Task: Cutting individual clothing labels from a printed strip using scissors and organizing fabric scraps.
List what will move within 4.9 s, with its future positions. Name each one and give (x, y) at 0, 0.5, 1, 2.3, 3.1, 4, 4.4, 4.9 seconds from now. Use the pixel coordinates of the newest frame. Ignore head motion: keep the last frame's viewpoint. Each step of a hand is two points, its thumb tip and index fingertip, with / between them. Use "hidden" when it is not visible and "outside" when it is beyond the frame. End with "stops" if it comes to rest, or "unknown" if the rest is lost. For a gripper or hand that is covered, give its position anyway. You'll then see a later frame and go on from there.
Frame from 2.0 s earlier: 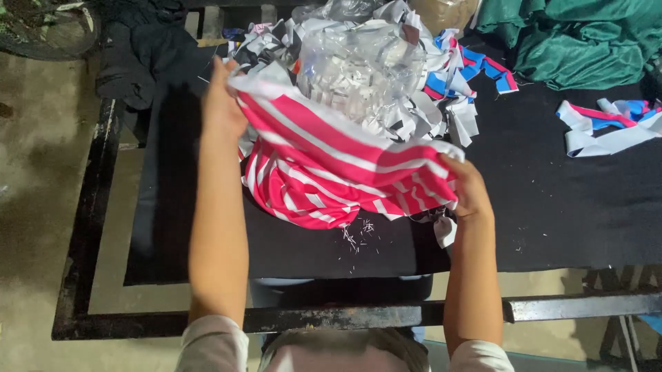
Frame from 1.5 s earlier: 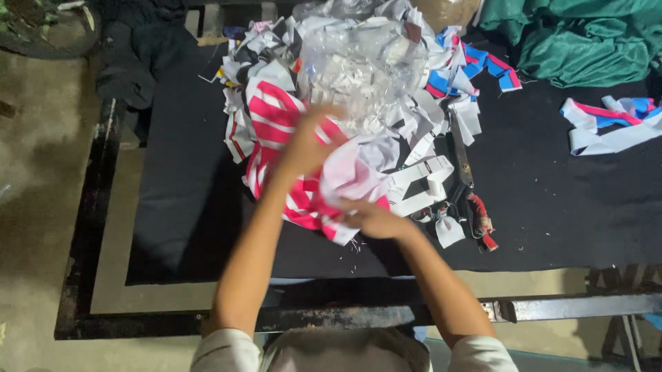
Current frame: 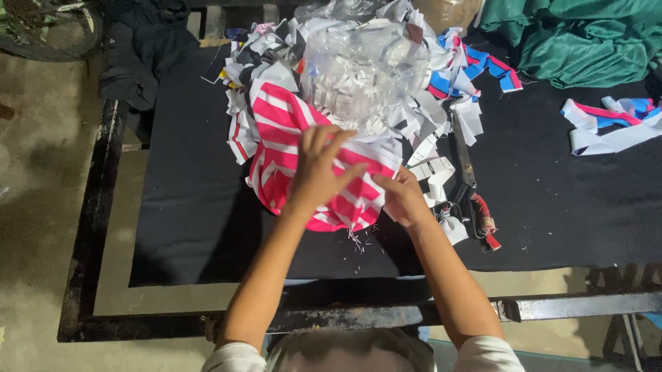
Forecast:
pink and white striped garment: (316, 163) (320, 160) (315, 160) (313, 157) (296, 150) stops
long white printed label strip: (433, 174) (433, 174) (433, 174) (418, 188) (390, 183) (373, 181) (371, 151) (399, 157)
small thread snips: hidden hidden hidden hidden hidden hidden (430, 178) (501, 159)
left hand: (364, 166)/(355, 134) (366, 189)/(349, 174) (322, 177)/(311, 172) (341, 193)/(335, 171) (360, 177)/(351, 173) (327, 162)/(316, 155) (319, 162)/(306, 165) (317, 153)/(316, 155)
right hand: (371, 177)/(370, 164) (414, 157)/(424, 155) (394, 160)/(413, 142) (421, 163)/(427, 155) (399, 173)/(402, 158) (390, 200)/(346, 175) (453, 162)/(428, 128) (490, 145)/(507, 123)

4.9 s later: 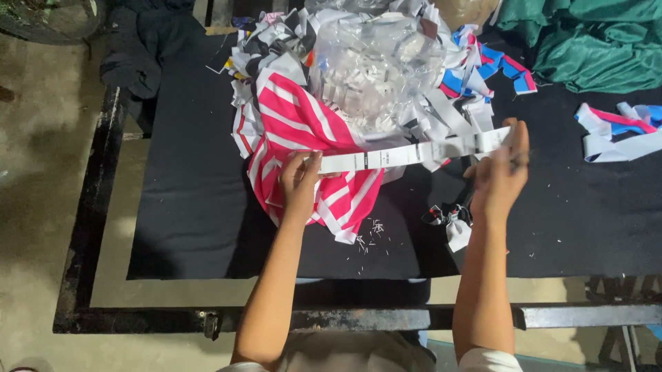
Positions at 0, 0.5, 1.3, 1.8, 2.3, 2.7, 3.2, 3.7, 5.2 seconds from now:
long white printed label strip: (409, 155) (398, 136) (398, 159) (371, 171) (368, 159) (369, 160) (376, 163) (381, 164) (387, 167)
small thread snips: (514, 161) (395, 189) (402, 187) (422, 176) (427, 147) (437, 149) (419, 160) (414, 157) (411, 158)
left hand: (323, 148)/(322, 150) (338, 160)/(335, 157) (361, 184)/(353, 152) (364, 188)/(367, 160) (369, 167)/(372, 131) (363, 172)/(368, 133) (368, 175)/(381, 136) (376, 172)/(391, 133) (384, 178)/(400, 140)
right hand: (504, 146)/(522, 123) (369, 189)/(376, 154) (375, 194)/(370, 169) (388, 182)/(375, 151) (430, 168)/(431, 149) (449, 159)/(435, 143) (429, 154)/(415, 163) (423, 150)/(414, 153) (418, 151)/(412, 155)

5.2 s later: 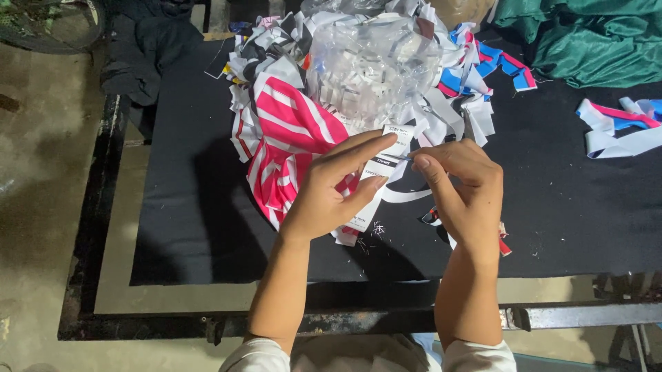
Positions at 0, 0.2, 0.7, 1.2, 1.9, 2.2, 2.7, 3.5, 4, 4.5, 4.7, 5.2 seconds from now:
long white printed label strip: (383, 168) (384, 169) (387, 169) (368, 164) (389, 201) (397, 209) (380, 213) (369, 204) (374, 153) (413, 133) (415, 135) (398, 174)
small thread snips: (408, 159) (407, 159) (407, 158) (431, 152) (448, 147) (468, 137) (453, 75) (431, 80) (453, 162) (546, 145) (544, 143) (465, 170)
single white clothing label: hidden hidden hidden hidden (392, 164) (394, 152) (382, 100) (371, 93) stops
left hand: (381, 180)/(395, 141) (384, 180)/(398, 142) (386, 181)/(401, 143) (367, 171)/(374, 128) (382, 176)/(384, 168) (368, 164)/(369, 161) (343, 173)/(350, 170) (354, 170)/(366, 151) (345, 168)/(350, 139) (314, 161)/(312, 143) (315, 168)/(314, 147) (389, 193)/(382, 127)
right hand: (414, 151)/(408, 155) (415, 150)/(407, 156) (412, 150)/(404, 154) (452, 144)/(427, 157) (414, 149)/(425, 151) (434, 134)/(448, 134) (435, 85)/(441, 91) (410, 79)/(413, 69) (432, 155)/(399, 104) (543, 124)/(524, 83) (541, 124)/(524, 84) (427, 166)/(395, 141)

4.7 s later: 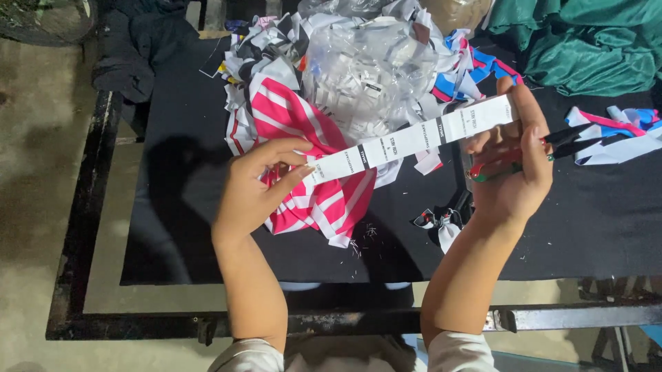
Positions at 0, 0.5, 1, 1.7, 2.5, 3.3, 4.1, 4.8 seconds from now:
long white printed label strip: (409, 139) (391, 178) (383, 191) (372, 189) (383, 184) (408, 164) (373, 168) (369, 183)
small thread snips: (533, 151) (457, 176) (464, 154) (441, 171) (463, 175) (485, 142) (438, 149) (417, 168)
left hand: (310, 170)/(309, 150) (383, 196)/(377, 132) (378, 204)/(395, 193) (374, 191)/(386, 176) (381, 194)/(393, 167) (389, 213)/(403, 185) (360, 164)/(367, 130) (364, 189)/(372, 145)
right hand: (530, 132)/(516, 93) (420, 170)/(389, 145) (428, 148)/(400, 121) (408, 166)/(378, 144) (425, 167)/(392, 139) (448, 131)/(433, 101) (457, 148)/(431, 146) (423, 149)/(422, 180)

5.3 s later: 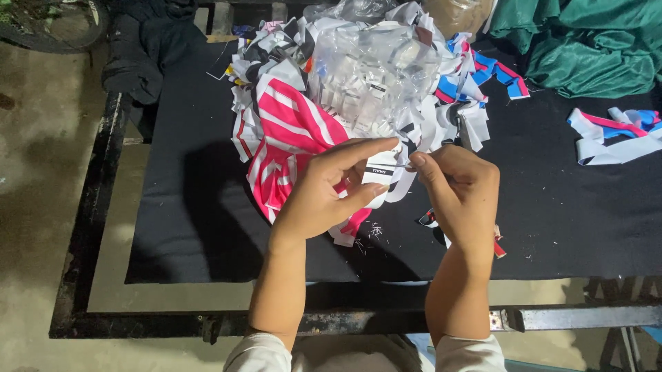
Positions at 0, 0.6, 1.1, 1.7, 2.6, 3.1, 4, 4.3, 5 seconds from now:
long white printed label strip: (385, 178) (386, 179) (386, 180) (387, 180) (388, 181) (389, 182) (399, 190) (399, 186) (355, 129)
small thread snips: (405, 166) (406, 166) (406, 166) (404, 166) (402, 167) (400, 165) (478, 144) (488, 138) (406, 200)
single white clothing label: hidden hidden hidden hidden hidden hidden (408, 160) (445, 131) (375, 169)
left hand: (384, 186)/(396, 142) (386, 187)/(398, 143) (387, 187)/(398, 143) (387, 187)/(398, 143) (387, 188)/(399, 143) (389, 189)/(402, 145) (387, 181)/(389, 128) (378, 168)/(371, 116) (366, 148)/(352, 103)
right hand: (412, 149)/(413, 177) (414, 150)/(412, 177) (413, 150)/(411, 174) (413, 150)/(412, 170) (409, 151)/(409, 167) (408, 150)/(406, 164) (441, 147)/(436, 148) (466, 130)/(463, 135) (388, 192)/(389, 190)

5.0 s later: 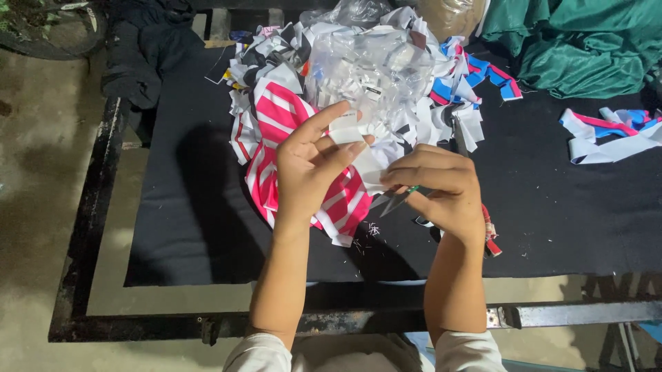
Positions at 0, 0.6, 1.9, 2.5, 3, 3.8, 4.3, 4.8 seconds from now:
long white printed label strip: (349, 129) (396, 187) (356, 209) (359, 180) (314, 156) (331, 158) (365, 183) (366, 160)
small thread snips: (399, 197) (460, 130) (377, 60) (403, 44) (431, 125) (418, 115) (403, 152) (424, 152)
clear plastic bag of labels: (368, 75) (368, 75) (358, 88) (365, 83) (368, 76) stops
single white clothing label: (370, 169) (402, 144) (358, 102) hidden hidden hidden hidden hidden
left hand: (360, 148)/(346, 105) (380, 162)/(381, 125) (339, 292)/(350, 266) (340, 236)/(344, 214) (282, 185)/(288, 168) (289, 173)/(282, 180) (366, 160)/(361, 135) (359, 166)/(361, 141)
right hand: (382, 189)/(383, 188) (427, 128)/(432, 133) (389, 76)/(390, 57) (401, 44)/(405, 21) (417, 136)/(395, 111) (398, 127)/(396, 120) (383, 164)/(387, 164) (407, 161)/(401, 143)

